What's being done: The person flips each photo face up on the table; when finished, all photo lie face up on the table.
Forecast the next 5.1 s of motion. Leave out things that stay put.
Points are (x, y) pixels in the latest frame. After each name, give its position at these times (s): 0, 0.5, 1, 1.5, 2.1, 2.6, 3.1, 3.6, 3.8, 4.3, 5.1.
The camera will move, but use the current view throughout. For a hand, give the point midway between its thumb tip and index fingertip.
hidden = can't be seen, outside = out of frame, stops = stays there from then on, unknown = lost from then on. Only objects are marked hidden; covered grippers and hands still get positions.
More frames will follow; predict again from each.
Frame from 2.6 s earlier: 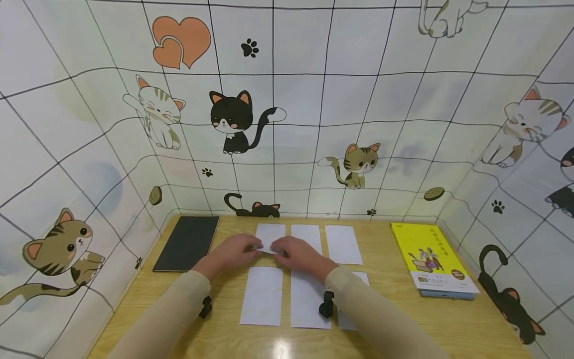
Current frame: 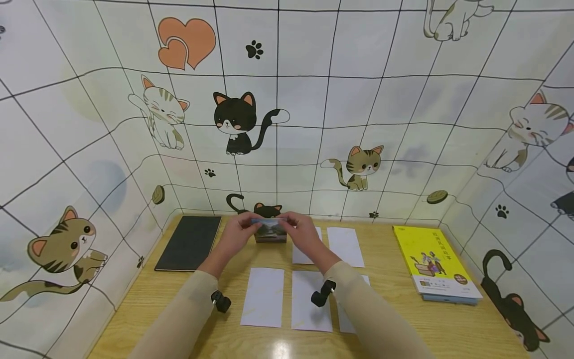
left hand: (266, 224) (265, 219) (263, 218) (261, 224) (259, 226) (257, 223) (258, 225) (260, 230) (261, 231) (260, 233) (261, 237)
right hand: (280, 221) (280, 217) (281, 215) (284, 212) (286, 209) (287, 218) (289, 225) (289, 230) (289, 231) (289, 231) (287, 238)

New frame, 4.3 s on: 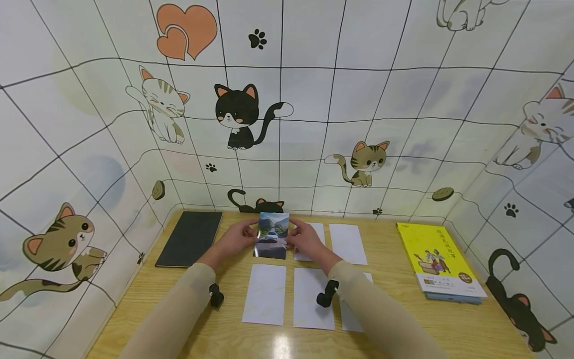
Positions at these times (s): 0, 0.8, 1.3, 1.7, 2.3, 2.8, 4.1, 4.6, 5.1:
left hand: (262, 229) (262, 234) (262, 234) (261, 235) (262, 236) (261, 234) (306, 246) (313, 249) (315, 250)
right hand: (291, 228) (289, 235) (289, 236) (289, 237) (288, 238) (290, 234) (323, 250) stops

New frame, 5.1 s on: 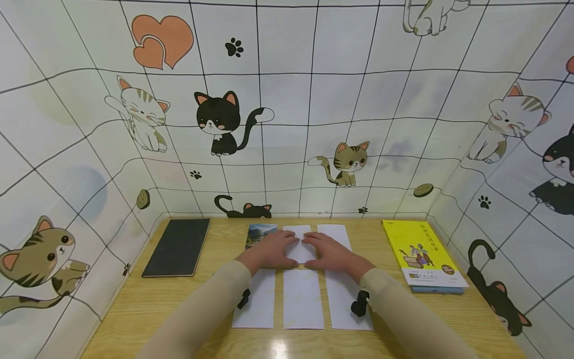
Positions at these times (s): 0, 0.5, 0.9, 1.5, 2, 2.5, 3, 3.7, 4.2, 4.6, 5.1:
dark photo of a food dish: (299, 244) (299, 244) (299, 244) (299, 242) (299, 241) (299, 239) (300, 238) (300, 237) (301, 233) (301, 231) (301, 239)
left hand: (302, 251) (301, 252) (301, 254) (298, 257) (298, 255) (298, 252) (300, 248) (302, 243) (302, 236) (302, 230) (304, 224)
right hand: (307, 252) (307, 254) (306, 254) (305, 254) (307, 256) (308, 253) (307, 248) (307, 242) (308, 235) (308, 230) (309, 224)

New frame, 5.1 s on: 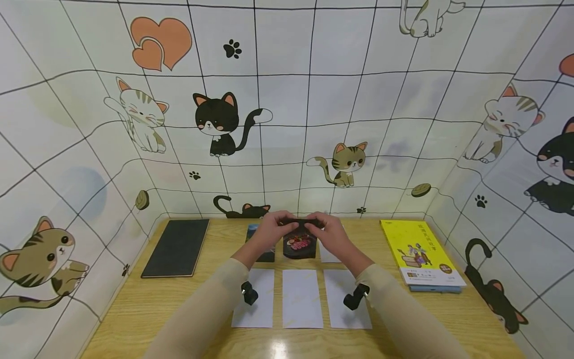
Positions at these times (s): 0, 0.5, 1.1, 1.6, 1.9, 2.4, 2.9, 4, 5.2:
dark photo of a food dish: (300, 239) (299, 241) (300, 236) (300, 233) (298, 229) (296, 227) (297, 228) (297, 240) (296, 244)
left hand: (303, 224) (300, 222) (292, 226) (288, 224) (286, 222) (285, 218) (286, 222) (287, 236) (287, 242)
right hand: (307, 224) (306, 220) (310, 214) (316, 211) (317, 217) (314, 220) (315, 221) (314, 233) (313, 240)

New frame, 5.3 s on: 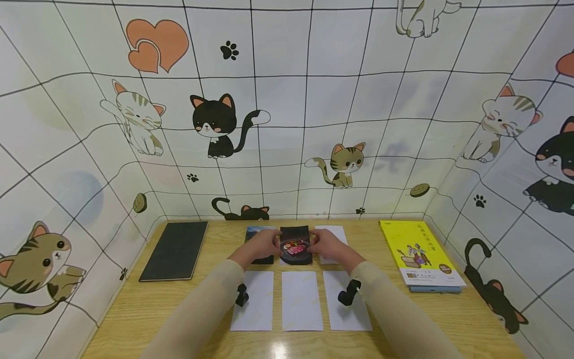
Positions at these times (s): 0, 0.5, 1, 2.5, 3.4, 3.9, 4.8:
left hand: (286, 244) (286, 245) (286, 244) (320, 246) (337, 251) stops
right hand: (312, 241) (312, 241) (313, 242) (337, 248) (345, 251) stops

